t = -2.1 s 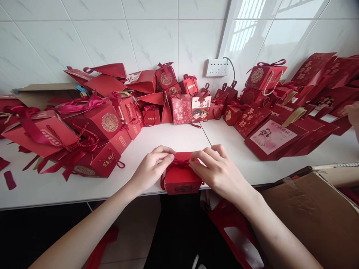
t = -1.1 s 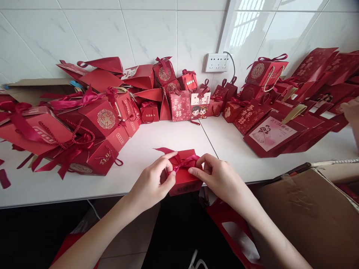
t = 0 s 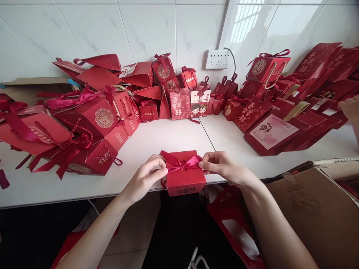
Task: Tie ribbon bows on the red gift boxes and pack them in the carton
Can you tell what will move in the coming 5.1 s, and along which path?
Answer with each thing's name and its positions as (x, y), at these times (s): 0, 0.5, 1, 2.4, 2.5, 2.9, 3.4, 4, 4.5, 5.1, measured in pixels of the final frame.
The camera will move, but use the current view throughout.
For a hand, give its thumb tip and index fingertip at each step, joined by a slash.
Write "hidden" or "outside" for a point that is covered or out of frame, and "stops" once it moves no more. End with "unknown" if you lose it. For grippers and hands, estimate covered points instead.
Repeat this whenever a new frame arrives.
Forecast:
red gift box with satin bow and cord handles: (185, 173) (186, 173) (186, 172) (187, 170) (188, 171) (191, 173) (192, 172) (192, 172) (196, 173) (190, 170)
left hand: (166, 167)/(161, 175) (166, 168)/(167, 170) (171, 167)/(184, 168) (180, 161)/(189, 161) (181, 161)/(189, 161) (183, 163)/(187, 166) (183, 164)/(189, 166) (184, 163)/(191, 165) (187, 165)/(196, 164) (175, 159)/(175, 159)
right hand: (198, 164)/(206, 170) (167, 154)/(171, 154) (196, 148)/(197, 159) (170, 137)/(183, 144) (162, 144)/(178, 149) (175, 145)/(174, 148) (179, 142)/(174, 144) (196, 131)/(195, 146) (186, 142)/(187, 140) (196, 163)/(211, 172)

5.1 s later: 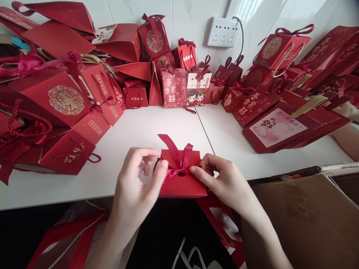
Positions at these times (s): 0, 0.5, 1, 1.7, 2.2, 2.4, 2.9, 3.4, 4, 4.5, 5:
red gift box with satin bow and cord handles: (182, 174) (182, 178) (182, 177) (182, 169) (181, 167) (182, 167) (184, 176) (185, 182) (196, 180) (225, 208) outside
left hand: (163, 164)/(163, 163) (162, 170)/(150, 186) (162, 170)/(152, 186) (109, 163)/(121, 168) (157, 149)/(157, 150) (161, 154)/(160, 152) (176, 217)/(180, 245) (168, 224)/(172, 236) (175, 188)/(172, 195) unknown
right hand: (189, 168)/(206, 178) (194, 166)/(207, 176) (196, 165)/(208, 174) (226, 158)/(226, 153) (184, 193)/(203, 149) (191, 189)/(204, 149) (202, 195)/(200, 150) (205, 202)/(203, 156) (208, 202)/(226, 166) (234, 238)/(316, 213) unknown

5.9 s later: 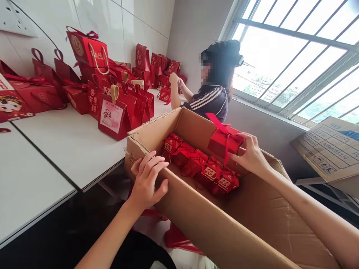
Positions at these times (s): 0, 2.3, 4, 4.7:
left hand: (163, 176)/(168, 164) outside outside outside
right hand: (227, 152)/(234, 135) (75, 142)/(88, 144) outside outside

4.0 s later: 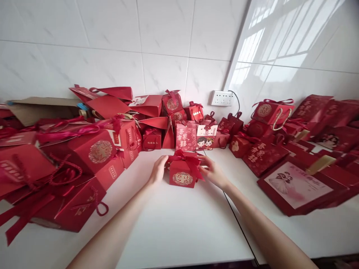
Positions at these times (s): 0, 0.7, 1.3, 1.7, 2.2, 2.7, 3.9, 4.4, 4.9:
red gift box with gold emblem and satin bow: (183, 170) (188, 172) (191, 173) (186, 175) (186, 178) (190, 181) (191, 168) stops
left hand: (168, 156)/(172, 158) (180, 163)/(173, 170) (186, 174)/(182, 181) (173, 154)/(170, 162) (178, 162)/(173, 171) (183, 185)/(176, 193) (183, 173)/(179, 179) (181, 171)/(177, 179) (164, 154)/(163, 160)
right hand: (195, 166)/(195, 159) (197, 163)/(204, 169) (204, 157)/(207, 167) (201, 162)/(208, 173) (200, 160)/(205, 172) (199, 160)/(205, 172) (205, 157)/(207, 166) (204, 156)/(206, 166) (227, 141)/(222, 152)

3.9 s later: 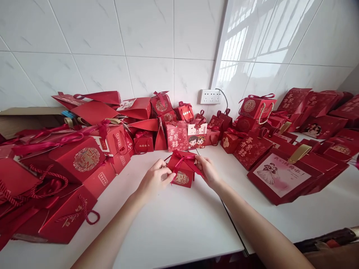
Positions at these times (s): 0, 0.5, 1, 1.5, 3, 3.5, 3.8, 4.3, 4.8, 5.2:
left hand: (174, 175)/(171, 181) (172, 173)/(169, 181) (153, 158)/(153, 164) outside/(53, 22) unknown
right hand: (194, 157)/(197, 165) (193, 157)/(196, 166) (214, 139)/(211, 151) (315, 47)/(308, 55) (318, 86)/(304, 63) unknown

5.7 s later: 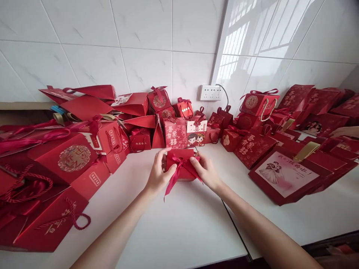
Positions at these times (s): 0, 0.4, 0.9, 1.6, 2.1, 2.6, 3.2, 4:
left hand: (176, 164)/(171, 150) (170, 157)/(169, 161) (167, 158)/(166, 165) (165, 158)/(165, 167) (166, 159)/(164, 168) (169, 159)/(164, 169) (171, 161)/(163, 162) (176, 166)/(176, 165)
right hand: (190, 157)/(195, 164) (189, 162)/(193, 166) (192, 157)/(195, 168) (193, 156)/(198, 169) (193, 156)/(197, 169) (194, 158)/(196, 168) (196, 158)/(191, 164) (181, 172)/(182, 171)

